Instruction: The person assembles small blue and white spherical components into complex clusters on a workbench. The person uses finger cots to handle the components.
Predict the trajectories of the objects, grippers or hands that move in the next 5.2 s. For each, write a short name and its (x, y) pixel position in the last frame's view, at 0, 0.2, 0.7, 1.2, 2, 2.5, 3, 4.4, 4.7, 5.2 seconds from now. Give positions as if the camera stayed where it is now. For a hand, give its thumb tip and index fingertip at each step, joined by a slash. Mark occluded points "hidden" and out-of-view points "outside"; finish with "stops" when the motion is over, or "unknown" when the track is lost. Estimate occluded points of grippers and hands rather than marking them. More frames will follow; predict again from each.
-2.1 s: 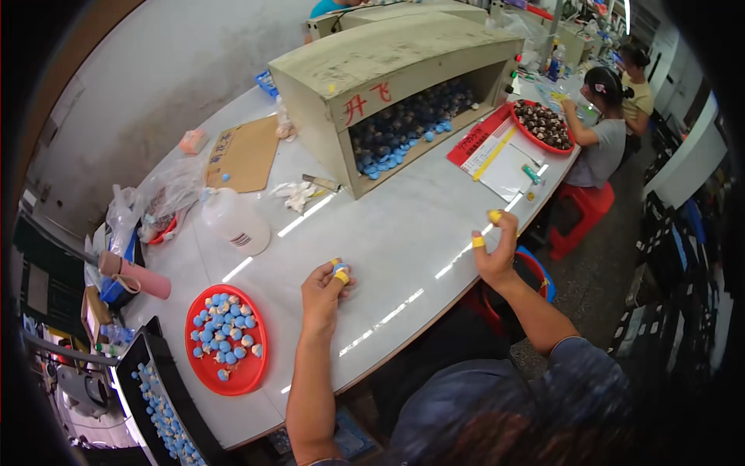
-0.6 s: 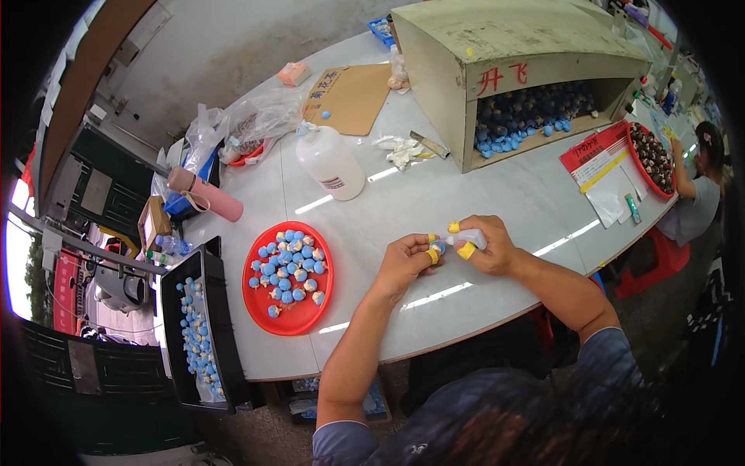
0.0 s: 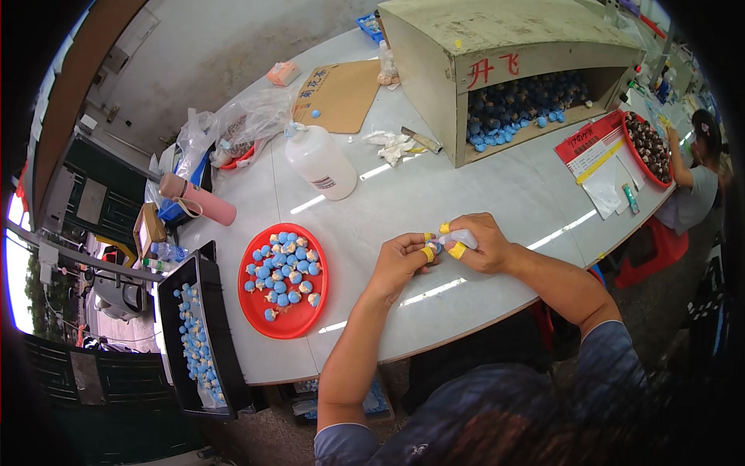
small translucent glue bottle: (461, 239) (460, 241) (459, 243) (460, 244) (460, 243) (461, 243) (466, 234) (631, 223) (624, 220) (624, 220)
blue and white toy head: (434, 247) (431, 246) (428, 243) (428, 243) (430, 244) (430, 245) (425, 243) (416, 235) stops
left hand: (433, 249)/(435, 238) (430, 246)/(432, 237) (425, 244)/(428, 237) (426, 243)/(427, 236) (427, 246)/(430, 238) (427, 246)/(430, 238) (423, 244)/(428, 237) (415, 234)/(416, 229) stops
right hand: (449, 244)/(451, 232) (449, 246)/(450, 234) (450, 248)/(451, 234) (449, 249)/(451, 236) (450, 247)/(450, 234) (449, 246)/(451, 234) (455, 239)/(458, 225) (620, 222)/(642, 216) (552, 182)/(553, 172) (499, 147)/(492, 135)

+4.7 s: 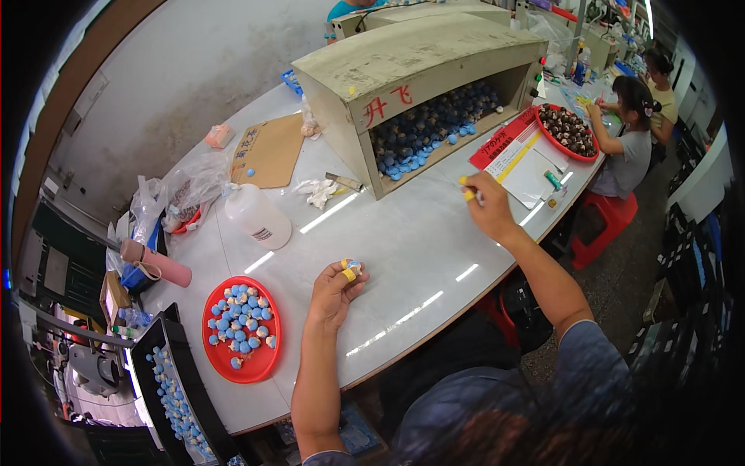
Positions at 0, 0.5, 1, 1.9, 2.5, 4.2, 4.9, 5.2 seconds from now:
right hand: (471, 191)/(470, 181) (416, 173)/(408, 163) (367, 255)/(359, 253) (369, 256)/(360, 246) (369, 258)/(357, 250) (358, 256)/(368, 266) (363, 259)/(370, 267) (363, 260)/(370, 267)

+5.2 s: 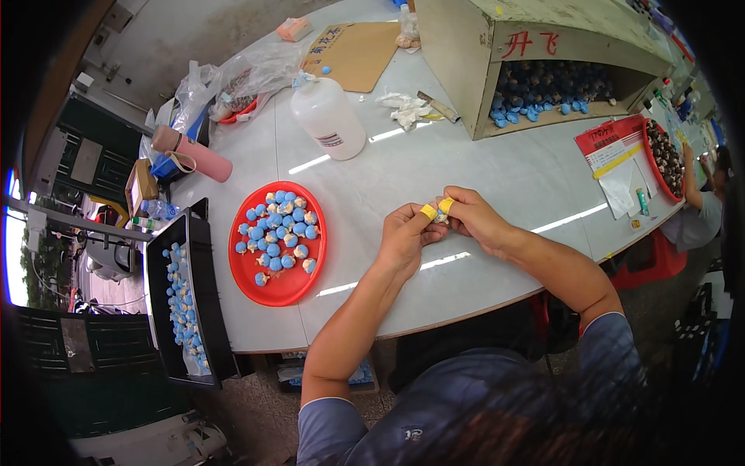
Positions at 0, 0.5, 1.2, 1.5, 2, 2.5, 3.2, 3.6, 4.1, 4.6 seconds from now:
blue and white toy head: (439, 213) (438, 213) (434, 199) (435, 206) (437, 209) (436, 206) (435, 205) (437, 210) stops
right hand: (440, 201)/(445, 211) (439, 198)/(445, 210) (445, 195)/(439, 191) (445, 205)/(441, 201) (445, 207)/(442, 204) (447, 207)/(444, 201) (446, 204)/(440, 197) (445, 210)/(444, 204) stops

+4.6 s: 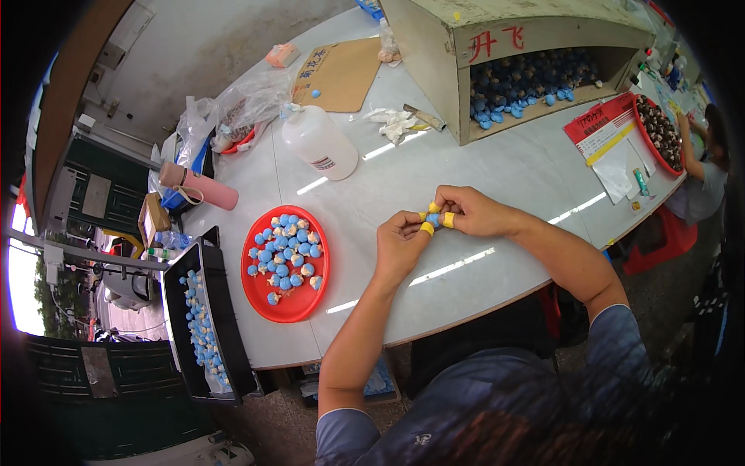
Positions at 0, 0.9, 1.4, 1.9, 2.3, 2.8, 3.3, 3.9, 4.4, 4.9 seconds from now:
left hand: (429, 226)/(427, 219) (427, 221)/(425, 215) (426, 223)/(425, 217) (418, 208)/(423, 210) (422, 210)/(425, 210) (427, 216)/(427, 211) (431, 221)/(429, 215) (428, 220)/(426, 215) stops

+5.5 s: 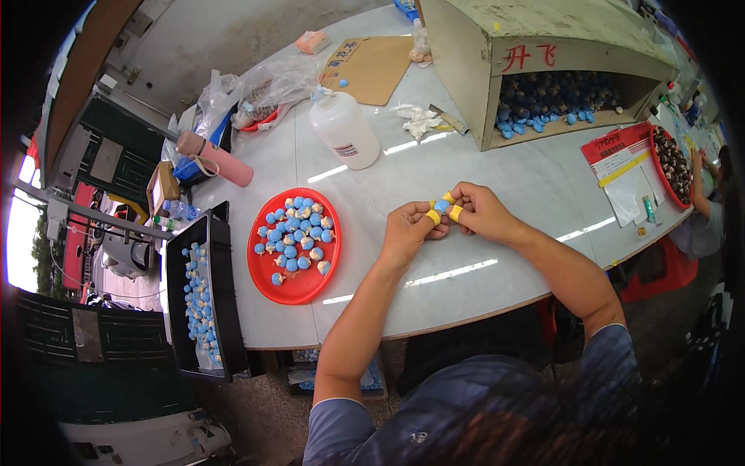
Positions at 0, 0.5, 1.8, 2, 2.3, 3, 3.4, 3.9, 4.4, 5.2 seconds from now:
small translucent glue bottle: (641, 231) (641, 231) (641, 231) (641, 231) (641, 231) (641, 231) (641, 231) (641, 226) (488, 199) (488, 228)
blue and white toy head: hidden hidden hidden hidden hidden (433, 215) (424, 207) (442, 222) (446, 222) (456, 234)
right hand: (450, 209)/(449, 206) (450, 209)/(449, 205) (494, 147)/(492, 137) (511, 120)/(510, 103) (513, 115)/(517, 107) (461, 211)/(459, 198) (548, 230)/(553, 218) (632, 222)/(644, 224) (485, 208)/(484, 186) (476, 231)/(479, 219)

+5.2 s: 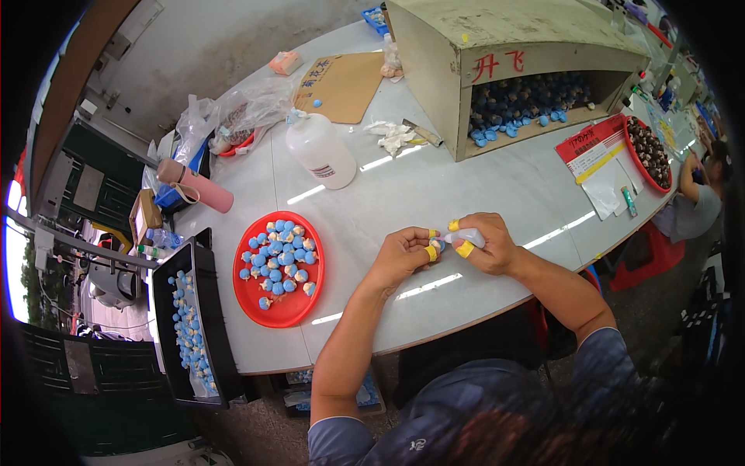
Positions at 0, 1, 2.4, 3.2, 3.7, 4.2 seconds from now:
small translucent glue bottle: (468, 238) (466, 247) (465, 243) (471, 241) (496, 223) (610, 222)
blue and white toy head: (438, 246) (430, 240) (431, 242) (431, 242) (424, 233) (425, 230)
left hand: (439, 247)/(439, 236) (431, 243)/(431, 231) (432, 245)/(433, 234) (433, 244)/(434, 234) (424, 236)/(426, 227) (426, 232)/(426, 226)
right hand: (457, 241)/(459, 230) (453, 250)/(458, 237) (454, 245)/(459, 234) (457, 244)/(460, 233) (489, 227)/(496, 208) (601, 220)/(607, 214)

